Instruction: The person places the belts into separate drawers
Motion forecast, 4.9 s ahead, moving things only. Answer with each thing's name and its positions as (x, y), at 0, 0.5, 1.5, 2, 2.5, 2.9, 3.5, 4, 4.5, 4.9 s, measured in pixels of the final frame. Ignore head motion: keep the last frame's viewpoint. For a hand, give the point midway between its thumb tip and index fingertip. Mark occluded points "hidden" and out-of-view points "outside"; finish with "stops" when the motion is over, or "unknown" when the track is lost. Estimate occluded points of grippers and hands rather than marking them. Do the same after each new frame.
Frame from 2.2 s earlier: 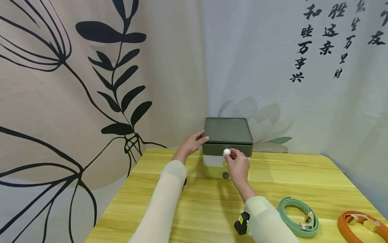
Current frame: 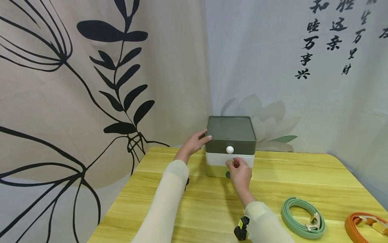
white drawer with yellow knob: (227, 159) (228, 159) (230, 162) (229, 164) (229, 166) (230, 168) stops
right hand: (226, 161) (224, 162) (224, 167) (224, 171) (224, 175) (224, 178) (224, 181) (224, 183) stops

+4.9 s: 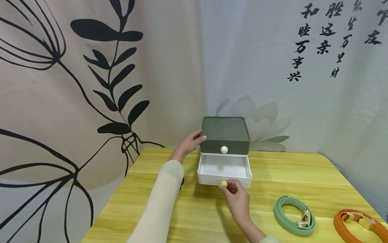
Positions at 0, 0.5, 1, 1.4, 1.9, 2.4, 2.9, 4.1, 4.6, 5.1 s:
right hand: (219, 184) (228, 187) (245, 186) (260, 182) (278, 186) (291, 196) (294, 207) (296, 216) stops

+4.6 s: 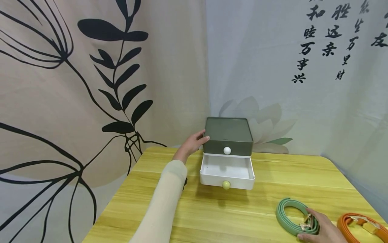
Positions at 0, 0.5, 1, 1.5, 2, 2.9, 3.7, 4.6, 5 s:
coiled green belt: (297, 217) (297, 216) (297, 213) (291, 201) (289, 190) (283, 175) (269, 168) (250, 168) (243, 168)
right hand: (299, 219) (298, 220) (298, 217) (293, 204) (290, 194) (283, 178) (269, 170) (250, 170) (243, 170)

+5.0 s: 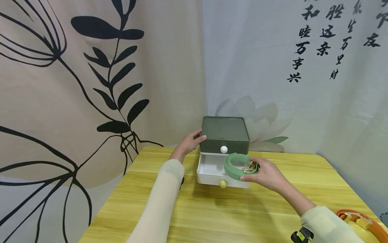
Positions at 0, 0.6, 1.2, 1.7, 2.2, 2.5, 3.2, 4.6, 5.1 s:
coiled green belt: (241, 167) (234, 167) (230, 168) (228, 168) (227, 165) (226, 164) (223, 167) stops
right hand: (241, 168) (234, 169) (230, 169) (228, 170) (226, 168) (225, 167) (224, 166) (222, 162) (222, 167)

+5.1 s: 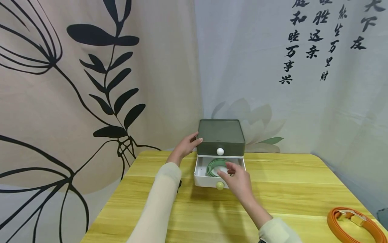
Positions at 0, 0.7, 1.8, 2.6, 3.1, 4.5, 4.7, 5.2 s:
white drawer with yellow knob: (219, 179) (219, 179) (220, 178) (221, 177) (221, 174) (221, 167) stops
right hand: (218, 168) (218, 177) (215, 185) (216, 183) (216, 180) (216, 173) stops

